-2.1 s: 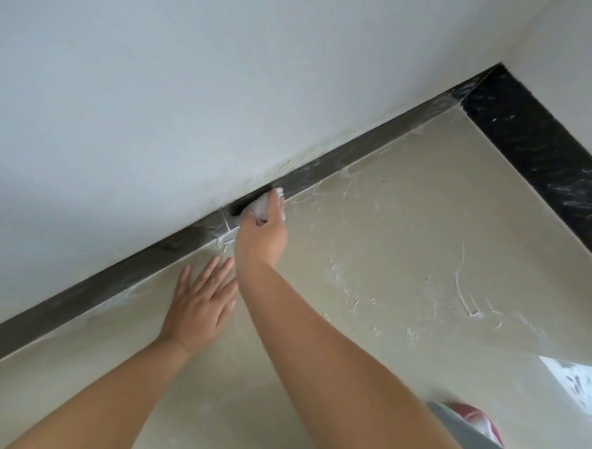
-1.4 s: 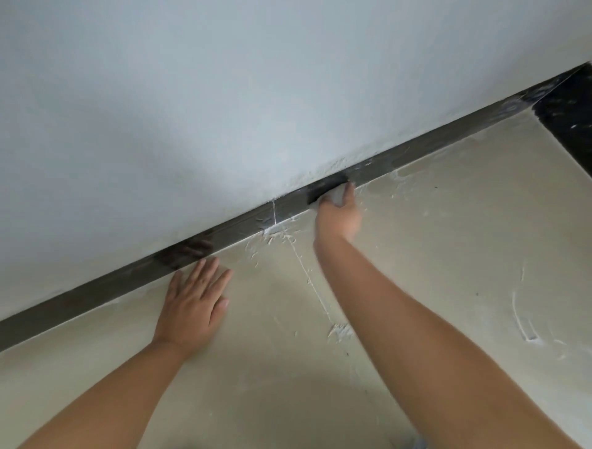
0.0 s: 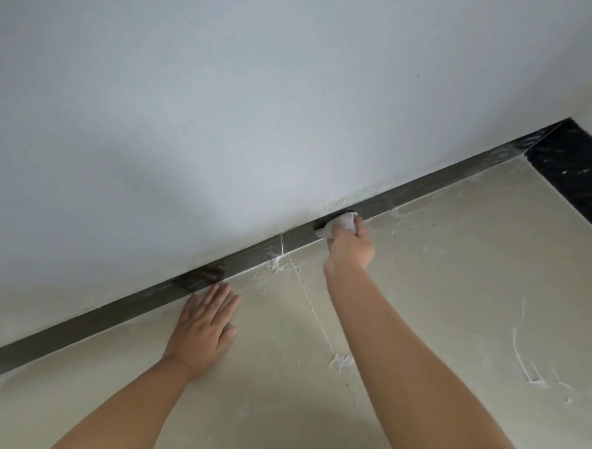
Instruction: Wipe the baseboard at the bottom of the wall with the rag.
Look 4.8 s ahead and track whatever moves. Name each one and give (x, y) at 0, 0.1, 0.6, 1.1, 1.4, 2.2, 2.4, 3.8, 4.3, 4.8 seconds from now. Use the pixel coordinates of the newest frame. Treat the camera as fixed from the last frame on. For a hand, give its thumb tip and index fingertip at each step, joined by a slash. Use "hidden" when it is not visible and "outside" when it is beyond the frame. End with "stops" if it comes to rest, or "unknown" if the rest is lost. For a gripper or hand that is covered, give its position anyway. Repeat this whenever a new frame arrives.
white rag: (339, 225) (369, 214) (288, 249) (404, 196) (333, 234) (510, 192) (510, 184) (532, 155) (526, 154) (545, 137)
left hand: (234, 312)/(231, 292) (236, 314)/(233, 295) (243, 312)/(241, 293) (262, 310)/(258, 291) (276, 309)/(273, 289) (387, 262)/(379, 252) (417, 260)/(395, 261) (447, 227)/(426, 226) (441, 227)/(421, 221) (442, 228)/(422, 219)
right hand: (332, 232)/(349, 215) (364, 223)/(378, 207) (284, 258)/(303, 234) (400, 210)/(417, 187) (331, 241)/(343, 223) (510, 198)/(508, 179) (519, 188)/(519, 167) (535, 156)/(541, 141) (525, 156)/(539, 147) (539, 138)/(556, 129)

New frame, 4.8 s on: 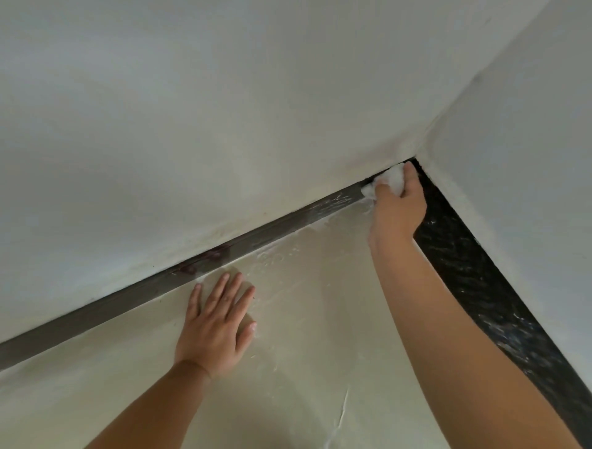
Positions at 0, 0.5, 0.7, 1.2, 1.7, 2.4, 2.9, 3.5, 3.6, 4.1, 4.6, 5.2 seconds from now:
white rag: (388, 181) (386, 185) (382, 183) (359, 200) (332, 204) (346, 205) (275, 241) (232, 256) (231, 263) (370, 204) (396, 285) (382, 240)
left hand: (253, 308)/(247, 283) (253, 309)/(247, 283) (254, 308)/(247, 282) (254, 309)/(246, 284) (254, 310)/(244, 290) (218, 337)/(214, 311) (216, 336)/(214, 308) (200, 339)/(201, 313) (195, 344)/(196, 319) (234, 335)/(235, 308) (389, 280)/(376, 248) (380, 232)/(384, 226)
right hand: (378, 183)/(403, 168) (378, 189)/(391, 172) (374, 183)/(395, 167) (354, 202)/(370, 185) (320, 208)/(347, 188) (340, 211)/(364, 188) (270, 243)/(296, 225) (216, 266)/(242, 234) (222, 267)/(244, 236) (373, 216)/(384, 186) (408, 291)/(426, 276) (392, 249)/(394, 237)

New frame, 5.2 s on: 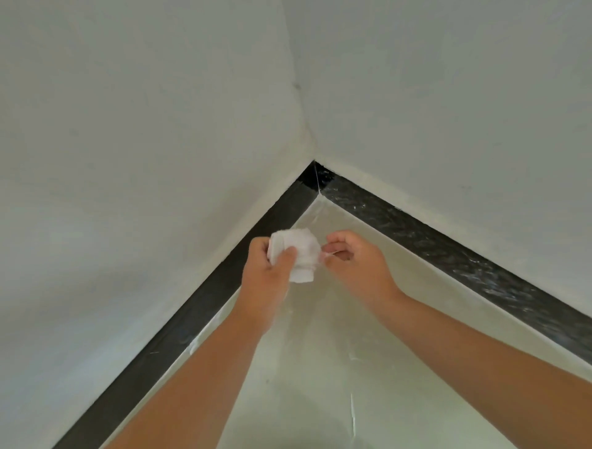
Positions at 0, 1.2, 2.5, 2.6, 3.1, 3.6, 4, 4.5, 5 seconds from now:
white rag: (295, 253) (353, 205) (325, 192) (337, 198) (321, 207) (387, 245) (324, 200) (395, 233) (360, 208)
left hand: (293, 246)/(288, 241) (359, 216)/(352, 183) (332, 200)/(313, 174) (345, 203)/(325, 177) (321, 212)/(305, 189) (381, 250)/(372, 220) (326, 207)/(308, 179) (398, 244)/(387, 213) (362, 217)/(347, 186)
right hand: (320, 252)/(317, 241) (379, 328)/(393, 313) (383, 329)/(392, 314) (383, 329)/(394, 314) (382, 328)/(392, 314) (383, 328)/(393, 314) (403, 350)/(406, 329) (427, 387)/(433, 360) (444, 401)/(442, 372)

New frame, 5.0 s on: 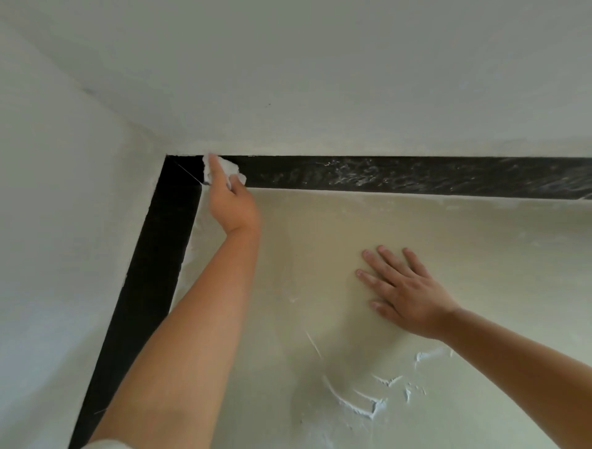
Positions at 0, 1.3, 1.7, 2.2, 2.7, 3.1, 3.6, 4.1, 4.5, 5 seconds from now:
white rag: (223, 171) (354, 191) (230, 190) (340, 192) (267, 177) (378, 185) (305, 175) (411, 183) (311, 190) (310, 181)
left hand: (228, 178)/(202, 159) (362, 206)/(344, 182) (242, 197)/(221, 178) (341, 199)/(323, 180) (279, 183)/(254, 168) (384, 205)/(375, 181) (328, 178)/(295, 154) (419, 201)/(414, 176) (327, 197)/(308, 177) (324, 194)/(313, 173)
right hand: (368, 284)/(366, 266) (398, 303)/(390, 270) (398, 304)/(390, 272) (397, 299)/(390, 270) (399, 299)/(392, 271) (408, 296)/(401, 273) (467, 300)/(460, 274) (467, 303)/(458, 271) (468, 305)/(458, 272) (470, 298)/(461, 269)

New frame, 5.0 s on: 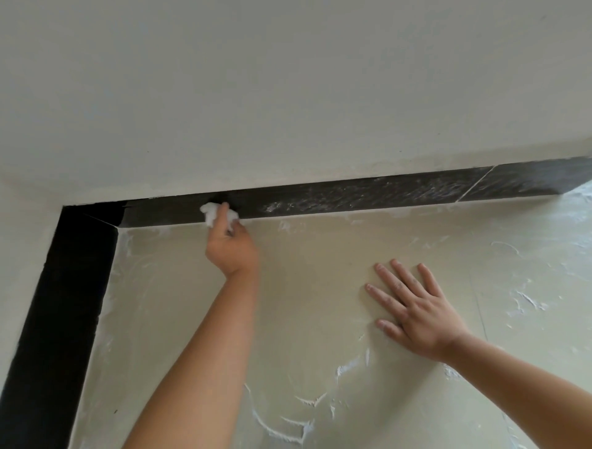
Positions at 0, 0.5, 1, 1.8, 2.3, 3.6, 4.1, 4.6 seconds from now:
white rag: (218, 215) (244, 229) (311, 222) (304, 225) (303, 204) (332, 212) (453, 202) (293, 214)
left hand: (234, 225)/(222, 206) (252, 236)/(236, 218) (310, 234)/(306, 212) (311, 244)/(309, 221) (316, 209)/(292, 186) (347, 225)/(326, 199) (456, 221)/(449, 192) (303, 226)/(289, 203)
right hand: (374, 307)/(370, 278) (372, 307)/(370, 281) (374, 307)/(370, 280) (382, 304)/(380, 280) (442, 305)/(441, 286) (485, 315)/(448, 302) (492, 343)/(463, 304) (455, 287)/(439, 267)

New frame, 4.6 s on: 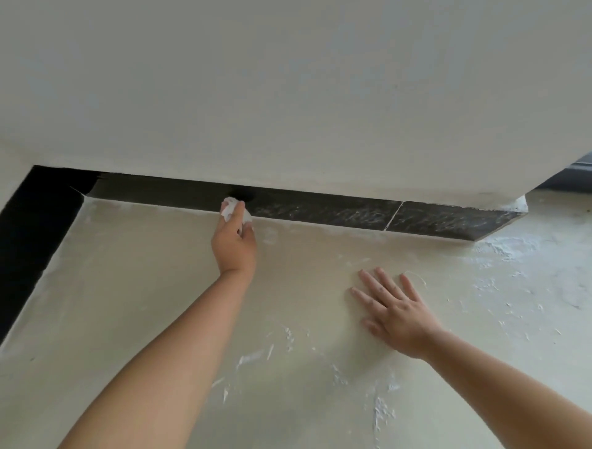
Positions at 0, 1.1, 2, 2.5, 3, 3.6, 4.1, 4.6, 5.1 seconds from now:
white rag: (235, 212) (244, 213) (251, 214) (318, 222) (362, 217) (348, 211) (426, 220) (357, 254) (365, 227)
left hand: (241, 224)/(234, 202) (252, 220)/(236, 204) (266, 221)/(243, 203) (329, 227)/(309, 207) (371, 224)/(347, 199) (356, 220)/(340, 196) (444, 238)/(445, 215) (360, 263)/(355, 240) (372, 241)/(363, 216)
right hand: (360, 303)/(358, 286) (359, 312)/(357, 288) (361, 324)/(358, 295) (436, 336)/(429, 308) (453, 337)/(455, 309) (454, 341)/(451, 310) (495, 352)/(478, 322) (488, 349)/(475, 318) (481, 351)/(475, 311)

